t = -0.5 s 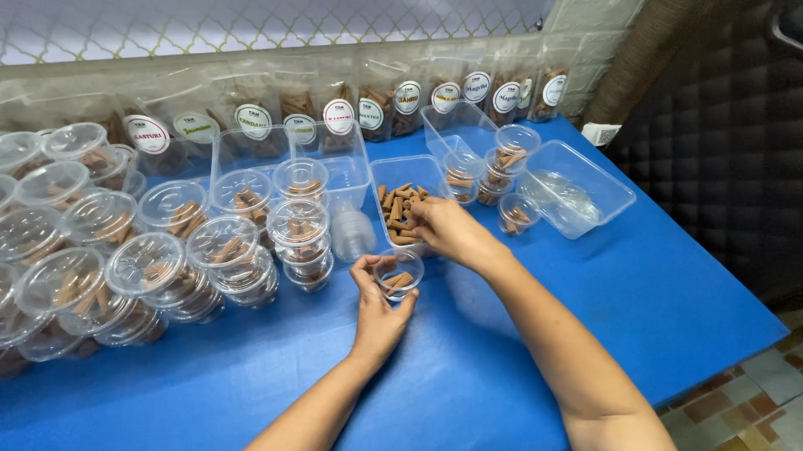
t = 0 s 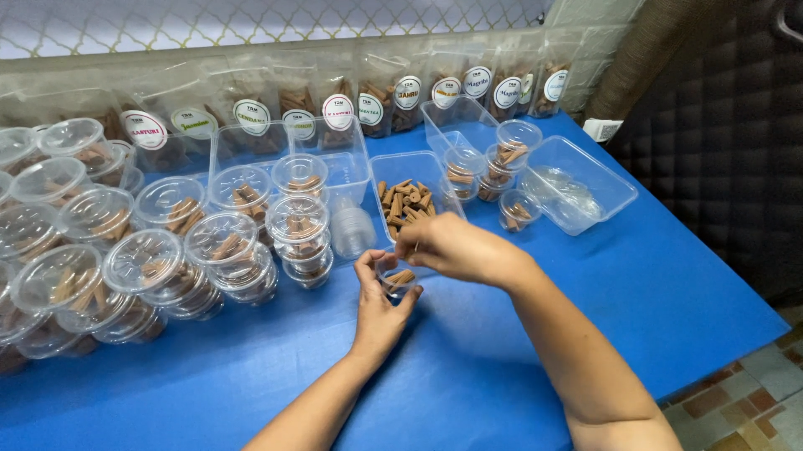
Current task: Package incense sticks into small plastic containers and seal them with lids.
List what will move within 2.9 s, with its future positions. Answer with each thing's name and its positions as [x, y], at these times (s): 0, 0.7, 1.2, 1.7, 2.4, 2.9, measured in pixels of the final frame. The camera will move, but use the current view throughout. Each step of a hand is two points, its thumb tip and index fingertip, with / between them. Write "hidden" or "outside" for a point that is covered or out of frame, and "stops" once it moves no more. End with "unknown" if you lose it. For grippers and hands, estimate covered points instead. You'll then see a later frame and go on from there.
right hand: [407, 260]/[405, 259] [403, 243]/[395, 244] [398, 227]/[427, 242] [413, 241]/[426, 243] [406, 271]/[401, 268] [403, 272]/[401, 269]

